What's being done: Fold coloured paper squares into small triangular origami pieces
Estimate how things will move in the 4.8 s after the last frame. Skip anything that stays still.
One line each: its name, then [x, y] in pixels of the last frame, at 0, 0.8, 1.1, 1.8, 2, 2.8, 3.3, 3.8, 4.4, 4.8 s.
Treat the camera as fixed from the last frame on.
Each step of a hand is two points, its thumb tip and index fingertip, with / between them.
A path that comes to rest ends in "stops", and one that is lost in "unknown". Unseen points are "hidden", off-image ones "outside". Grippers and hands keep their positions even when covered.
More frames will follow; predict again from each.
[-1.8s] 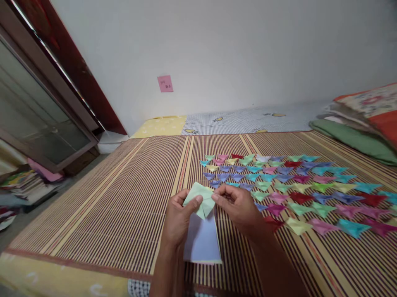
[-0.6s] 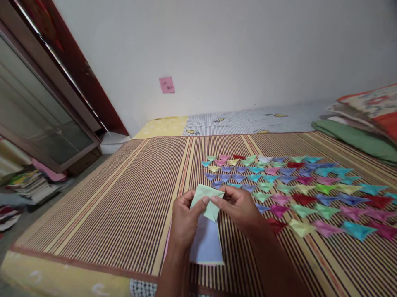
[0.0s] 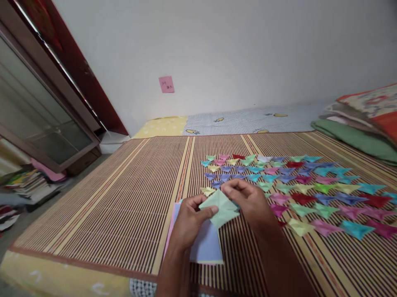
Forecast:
light green origami paper: [220, 207] [209, 191] [209, 195] [206, 195] [205, 193] [200, 191] [201, 191] [203, 191] stops
left hand: [220, 207]/[212, 210] [214, 197]/[210, 194] [216, 197]/[207, 199] [210, 196]/[203, 198] [209, 196]/[202, 197] [204, 192]/[201, 191] [201, 192]/[202, 199] [204, 194]/[203, 205] [208, 191]/[202, 199] [208, 190]/[204, 194]
right hand: [226, 187]/[224, 190] [211, 197]/[214, 197] [212, 198]/[215, 202] [212, 194]/[211, 201] [211, 194]/[210, 195] [209, 193]/[208, 193] [207, 191]/[208, 196] [210, 190]/[213, 197] stops

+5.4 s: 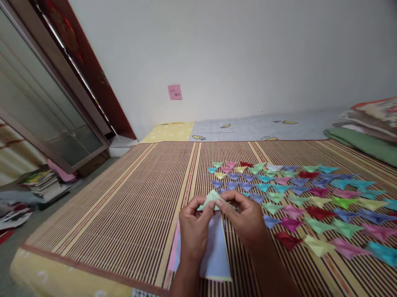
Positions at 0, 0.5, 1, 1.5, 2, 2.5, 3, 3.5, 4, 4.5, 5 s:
light green origami paper: [213, 199] [216, 203] [217, 203] [216, 204] [220, 204] [217, 208] [217, 205] [219, 203] [215, 208] [209, 201] [208, 200]
left hand: [217, 201]/[215, 206] [223, 203]/[220, 209] [222, 203]/[215, 210] [220, 203]/[209, 201] [213, 198]/[210, 194] [224, 210]/[213, 195] [222, 205]/[210, 194] [224, 205]/[220, 205] [229, 211]/[221, 214] [212, 200]/[208, 205] [210, 199]/[207, 203]
right hand: [218, 199]/[219, 203] [222, 198]/[224, 203] [222, 197]/[225, 204] [220, 197]/[223, 194] [224, 196]/[223, 195] [221, 201]/[220, 199] [223, 198]/[223, 198] [227, 196]/[227, 196] [222, 201]/[222, 198] [212, 204]/[217, 210] [213, 202]/[212, 208]

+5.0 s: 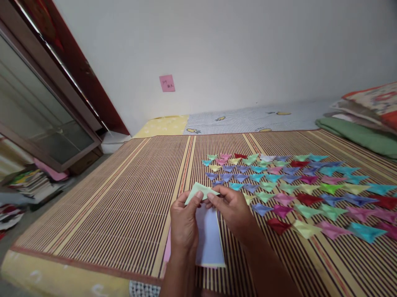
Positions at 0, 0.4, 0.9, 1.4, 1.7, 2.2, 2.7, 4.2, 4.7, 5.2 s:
light green origami paper: [201, 192] [199, 193] [206, 198] [213, 194] [212, 196] [201, 193] [203, 195] [210, 196] [196, 191] [204, 192]
left hand: [203, 191]/[200, 196] [202, 191]/[201, 197] [216, 198]/[210, 203] [207, 192]/[208, 201] [204, 191]/[209, 196] [203, 194]/[199, 198] [205, 195]/[201, 201] [213, 198]/[213, 197] [194, 194]/[199, 204] [201, 196]/[206, 191]
right hand: [207, 194]/[206, 200] [209, 195]/[204, 201] [211, 190]/[212, 200] [218, 184]/[219, 194] [216, 186]/[217, 196] [204, 194]/[208, 199] [222, 183]/[219, 184] [217, 184]/[215, 190] [208, 195]/[209, 193] [214, 194]/[207, 191]

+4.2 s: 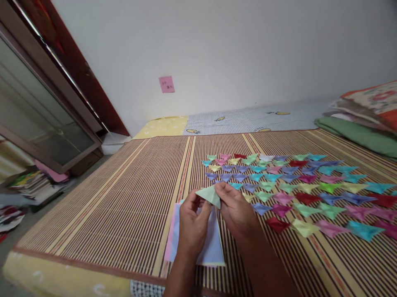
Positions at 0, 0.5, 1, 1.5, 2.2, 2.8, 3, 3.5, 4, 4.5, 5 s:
light green origami paper: [210, 196] [195, 191] [203, 192] [207, 192] [207, 196] [207, 201] [209, 203] [211, 210] [214, 215] [203, 202] [202, 201]
left hand: [212, 198]/[213, 197] [193, 194]/[198, 204] [200, 195]/[206, 191] [201, 198]/[208, 188] [200, 192]/[202, 192] [201, 193]/[205, 199] [203, 193]/[208, 198] [210, 197]/[209, 205] [220, 205]/[215, 212] [203, 192]/[200, 198] [199, 192]/[196, 200]
right hand: [216, 184]/[215, 190] [207, 195]/[209, 192] [213, 193]/[206, 191] [210, 190]/[210, 185] [208, 188]/[208, 190] [207, 192]/[204, 194] [208, 192]/[207, 194] [209, 194]/[207, 198] [211, 197]/[213, 203] [205, 199]/[212, 209] [205, 200]/[213, 211]

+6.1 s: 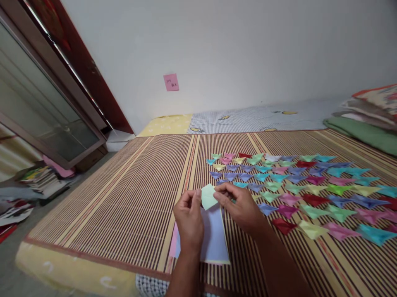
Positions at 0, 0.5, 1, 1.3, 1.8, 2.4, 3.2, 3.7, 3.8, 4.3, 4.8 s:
light green origami paper: [209, 197] [212, 199] [216, 188] [211, 192] [213, 203] [209, 205] [210, 203] [216, 205] [217, 207] [223, 205] [221, 205]
left hand: [203, 188]/[205, 199] [204, 189]/[203, 207] [211, 191]/[204, 189] [206, 192]/[206, 188] [210, 195]/[212, 193] [209, 198]/[203, 198] [211, 200]/[208, 195] [215, 204]/[216, 206] [216, 206]/[217, 207] [221, 214]/[222, 202] [219, 206]/[222, 202]
right hand: [215, 192]/[216, 199] [213, 192]/[214, 201] [214, 189]/[214, 195] [210, 191]/[210, 200] [214, 193]/[215, 195] [216, 210]/[209, 203] [218, 206]/[213, 199] [215, 194]/[213, 195] [215, 193]/[214, 198] [218, 189]/[220, 194] [217, 187]/[217, 192]

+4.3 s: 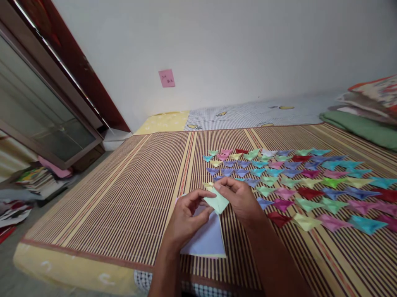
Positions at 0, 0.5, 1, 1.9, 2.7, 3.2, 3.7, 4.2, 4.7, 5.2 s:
light green origami paper: [218, 200] [216, 200] [204, 191] [205, 194] [207, 195] [212, 200] [212, 196] [202, 197] [201, 195] [200, 199]
left hand: [216, 210]/[217, 197] [214, 202]/[217, 198] [198, 191]/[198, 189] [199, 189]/[198, 190] [202, 189]/[202, 191] [208, 194]/[208, 194] [209, 191]/[208, 198] [203, 190]/[202, 197] [198, 188]/[199, 193] [204, 192]/[202, 205]
right hand: [213, 185]/[216, 190] [212, 183]/[213, 188] [210, 193]/[210, 186] [208, 187]/[210, 194] [208, 186]/[209, 182] [210, 188]/[211, 191] [213, 185]/[213, 190] [212, 183]/[211, 193] [207, 192]/[208, 197] [205, 193]/[204, 194]

